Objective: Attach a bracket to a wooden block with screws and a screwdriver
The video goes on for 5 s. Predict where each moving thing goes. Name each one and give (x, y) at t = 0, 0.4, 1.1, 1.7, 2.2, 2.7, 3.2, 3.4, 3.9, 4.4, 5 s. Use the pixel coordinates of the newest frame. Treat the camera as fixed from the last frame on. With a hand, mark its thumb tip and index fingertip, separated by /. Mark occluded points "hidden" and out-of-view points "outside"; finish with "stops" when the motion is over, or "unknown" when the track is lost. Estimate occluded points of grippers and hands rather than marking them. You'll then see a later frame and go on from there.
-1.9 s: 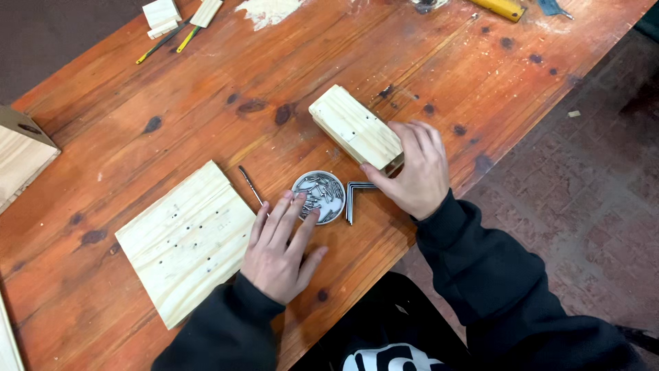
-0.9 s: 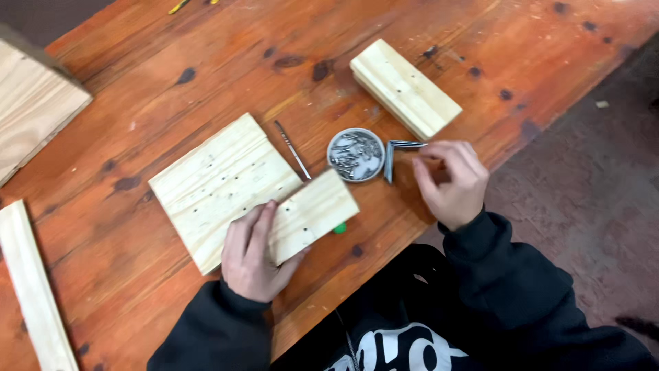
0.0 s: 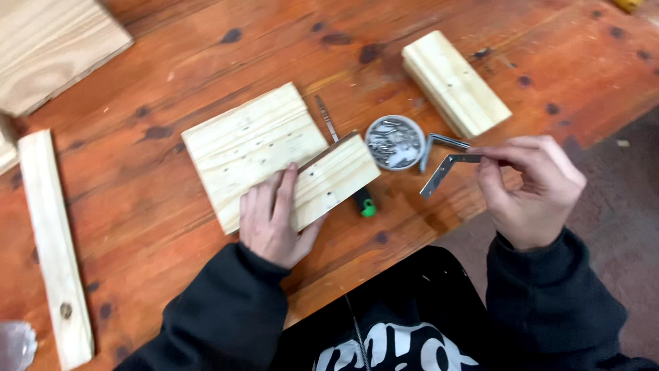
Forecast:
small wooden block: (329, 180) (290, 166) (266, 157) (267, 167) (268, 170) (279, 175) (276, 174) (277, 175) (277, 176) (283, 177) (285, 176)
metal L-bracket: (450, 161) (315, 164) (260, 171) (275, 178) (283, 170) (288, 173) (291, 173) (293, 172) (292, 173) (289, 177) (287, 179)
left hand: (322, 209)/(291, 168) (294, 201)/(252, 157) (288, 197)/(239, 156) (280, 204)/(235, 170) (269, 202)/(242, 160) (291, 218)/(261, 171) (276, 201)/(260, 180) (276, 201)/(261, 179) (276, 202)/(261, 175) (289, 189)/(269, 155) (284, 191)/(262, 148)
right hand: (488, 153)/(488, 147) (325, 134)/(317, 135) (266, 161)/(254, 156) (284, 176)/(270, 164) (292, 165)/(280, 146) (293, 167)/(279, 148) (298, 171)/(282, 146) (300, 170)/(282, 143) (310, 188)/(290, 130) (371, 139)/(368, 128) (377, 146)/(363, 133)

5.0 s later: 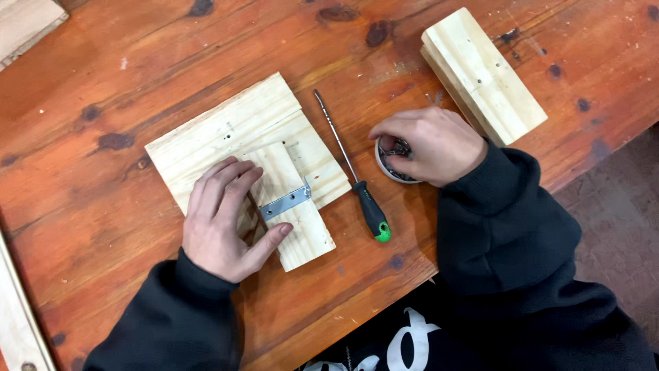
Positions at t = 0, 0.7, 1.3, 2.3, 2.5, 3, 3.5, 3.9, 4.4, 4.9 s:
small wooden block: (289, 206) (289, 207) (286, 208) (277, 211) (276, 210) (277, 211) (278, 211) (279, 211) (279, 212) (284, 211)
small silver screw: hidden (391, 133) (386, 128) (281, 193) (283, 196) (281, 201) (281, 201) (284, 197) (307, 183) (389, 138)
left hand: (289, 224)/(258, 172) (288, 223)/(258, 173) (286, 223)/(258, 173) (289, 238)/(274, 216) (288, 234)/(274, 214) (288, 232)/(275, 214) (287, 232)/(274, 213) (287, 233)/(274, 214) (288, 233)/(276, 214) (291, 234)/(281, 213)
right hand: (391, 153)/(374, 138) (388, 134)/(385, 129) (393, 124)/(363, 120) (282, 197)/(264, 157) (291, 193)/(265, 154) (288, 203)/(259, 171) (284, 200)/(264, 171) (287, 196)/(270, 169) (307, 181)/(303, 149) (396, 141)/(392, 131)

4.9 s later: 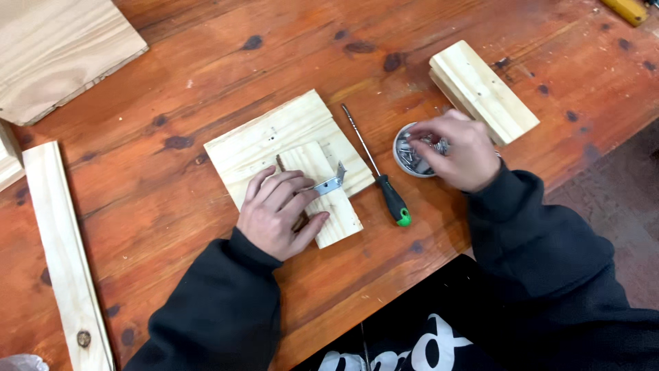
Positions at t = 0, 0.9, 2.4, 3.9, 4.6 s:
small silver screw: hidden hidden (322, 169) (321, 184) (321, 183)
right hand: (413, 140)/(411, 131) (420, 154)/(406, 148) (316, 172)/(315, 166) (323, 184)/(313, 170) (323, 186)/(308, 165)

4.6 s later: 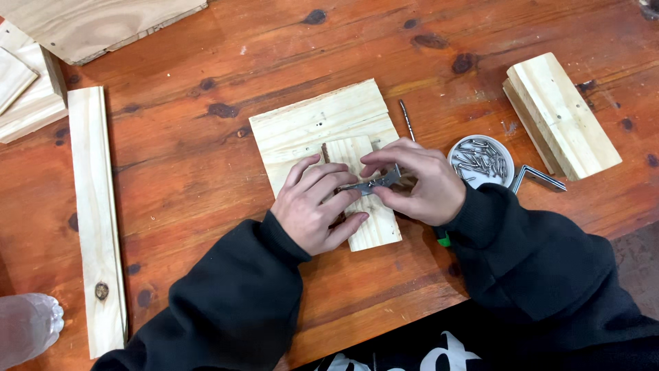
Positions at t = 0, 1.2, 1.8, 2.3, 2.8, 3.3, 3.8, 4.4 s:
green and black screwdriver: (412, 134) (462, 127) (421, 99) (415, 117) (409, 119) (416, 110) (430, 104) (426, 113)
small silver screw: (371, 183) (375, 185) (374, 181) (381, 158) (380, 161) (379, 165) (398, 152) (393, 161)
left hand: (366, 211)/(358, 196) (375, 220)/(370, 189) stops
right hand: (371, 186)/(361, 161) (497, 140)/(524, 117) (463, 33)/(447, 4) (409, 105)/outside (415, 111)/(478, 17) (407, 98)/outside (417, 93)/outside (461, 86)/(521, 18)

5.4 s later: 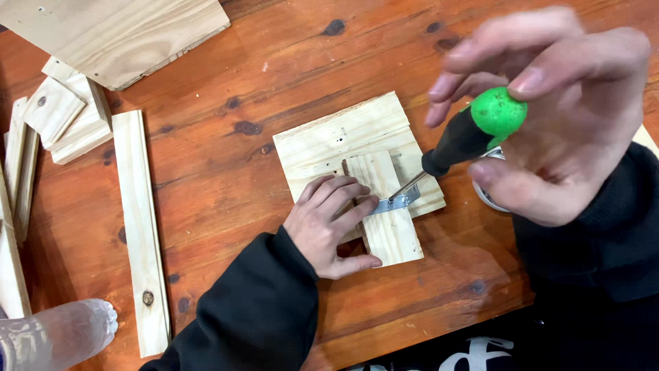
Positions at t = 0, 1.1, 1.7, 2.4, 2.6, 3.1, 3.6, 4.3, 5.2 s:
small wooden block: (384, 208) (388, 209) (387, 209) (387, 211) (387, 211) (386, 210) (387, 211) (386, 208) (394, 198)
green and black screwdriver: (437, 163) (434, 185) (430, 203) (426, 189) (419, 200) (412, 192) (419, 196) (531, 146) (517, 226)
left hand: (383, 263)/(376, 201) (389, 265)/(379, 201) (390, 265)/(379, 201) (389, 264)/(379, 201) (390, 266)/(378, 203) (390, 265)/(379, 201) (390, 265)/(380, 201) (393, 277)/(379, 200) (394, 265)/(382, 189)
right hand: (472, 162)/(536, 85) (395, 176)/(444, 138) (436, 177)/(457, 123) (388, 178)/(443, 112) (427, 159)/(439, 109) (401, 162)/(432, 100) (385, 172)/(415, 122) (525, 116)/(652, 31) (466, 250)/(482, 245)

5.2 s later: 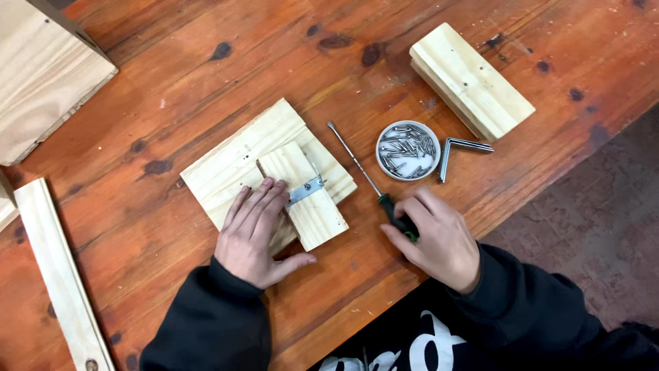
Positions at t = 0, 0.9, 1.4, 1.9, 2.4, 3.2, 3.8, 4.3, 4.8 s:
metal L-bracket: (308, 189) (309, 199) (308, 199) (305, 198) (320, 176) (310, 196) stops
green and black screwdriver: (379, 194) (330, 201) (330, 201) (330, 201) (330, 201) (330, 201) (353, 124) (189, 143) (194, 153)
left hand: (322, 258)/(289, 191) (314, 249)/(291, 206) (310, 243)/(287, 214) (306, 242)/(288, 216) (304, 242)/(289, 215) (301, 236)/(288, 214) (296, 229)/(287, 210) stops
right hand: (386, 225)/(397, 216) (396, 158)/(396, 157) (334, 214)/(330, 208) (304, 206)/(295, 209) (295, 207)/(296, 207) (354, 212)/(357, 194) (432, 124)/(450, 85) (264, 75)/(242, 5) (263, 95)/(234, 27)

